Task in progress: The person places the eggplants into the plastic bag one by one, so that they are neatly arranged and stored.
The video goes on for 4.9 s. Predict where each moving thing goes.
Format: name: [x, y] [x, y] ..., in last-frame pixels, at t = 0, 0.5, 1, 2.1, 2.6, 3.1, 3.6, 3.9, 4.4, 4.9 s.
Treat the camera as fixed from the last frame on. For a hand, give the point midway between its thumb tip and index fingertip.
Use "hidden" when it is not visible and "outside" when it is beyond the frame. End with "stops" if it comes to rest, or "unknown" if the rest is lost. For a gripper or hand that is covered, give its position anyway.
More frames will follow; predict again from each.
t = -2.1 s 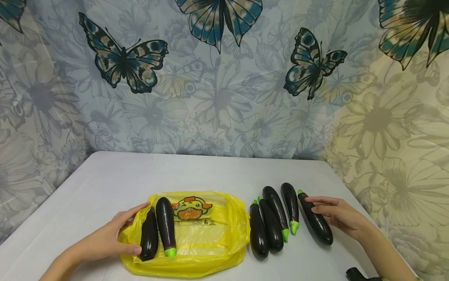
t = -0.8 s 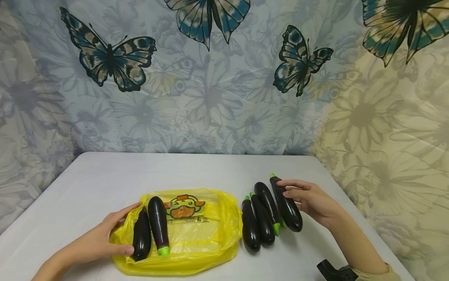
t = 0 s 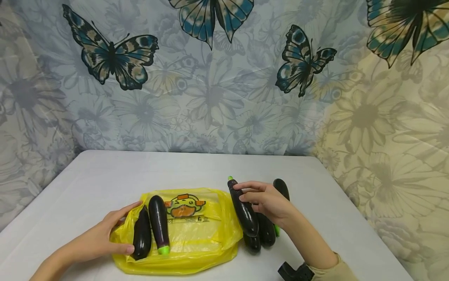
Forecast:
dark purple eggplant: [243, 208] [219, 217] [191, 225] [176, 236] [173, 237] [171, 237] [172, 238] stops
right hand: [243, 194] [218, 202] [191, 209] [177, 223] [178, 225] [177, 227] [180, 228] [181, 228] [183, 226] [189, 220]

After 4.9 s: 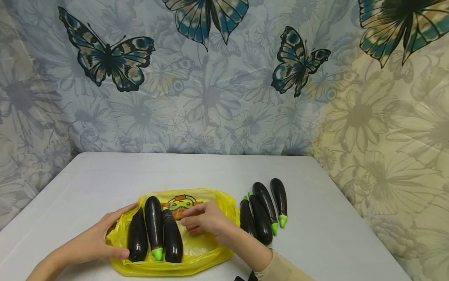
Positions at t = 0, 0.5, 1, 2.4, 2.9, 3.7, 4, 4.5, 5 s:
right hand: [186, 220] [194, 211] [240, 193] [296, 188] [290, 189] [284, 190] [285, 191] [286, 191] [288, 192]

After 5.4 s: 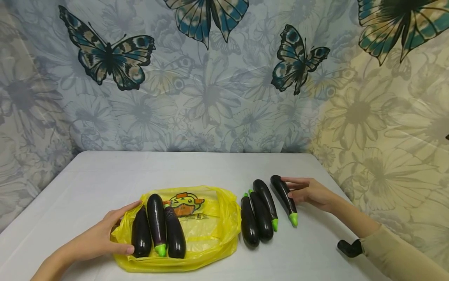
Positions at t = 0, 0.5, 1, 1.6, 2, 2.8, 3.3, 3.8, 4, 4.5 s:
dark purple eggplant: [285, 198] [286, 196] [286, 192] [274, 190] [259, 191] [213, 203] [199, 209] [187, 216] [184, 217] [183, 218]
right hand: [291, 188] [293, 185] [294, 181] [283, 180] [267, 180] [219, 189] [204, 197] [192, 203] [189, 205] [189, 206]

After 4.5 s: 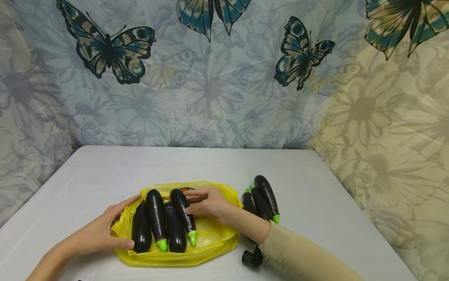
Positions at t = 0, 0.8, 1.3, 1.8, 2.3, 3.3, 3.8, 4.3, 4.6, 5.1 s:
right hand: [191, 202] [191, 204] [190, 205] [191, 204] [203, 195] [283, 180] [282, 190] [275, 198] [277, 200] [280, 199]

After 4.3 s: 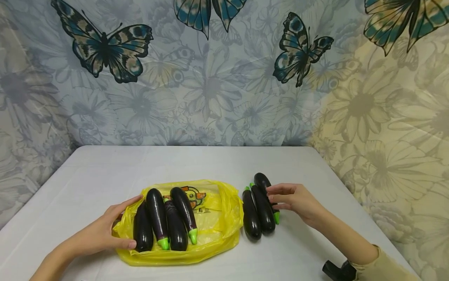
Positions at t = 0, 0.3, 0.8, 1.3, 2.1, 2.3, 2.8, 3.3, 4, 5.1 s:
dark purple eggplant: [267, 195] [267, 195] [267, 195] [267, 195] [267, 195] [267, 195] [266, 195] [265, 195] [270, 193] [297, 178]
right hand: [275, 195] [276, 197] [280, 196] [278, 198] [284, 196] [281, 198] [278, 199] [278, 199] [285, 198] [313, 168]

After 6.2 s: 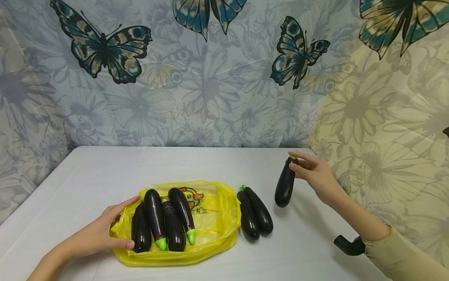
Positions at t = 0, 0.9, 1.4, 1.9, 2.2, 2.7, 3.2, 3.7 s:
dark purple eggplant: [286, 183] [256, 184] [240, 191] [222, 202] [209, 210] [202, 214] [200, 216] [200, 219]
right hand: [295, 159] [261, 161] [244, 166] [223, 177] [211, 185] [203, 192] [203, 196] [203, 204]

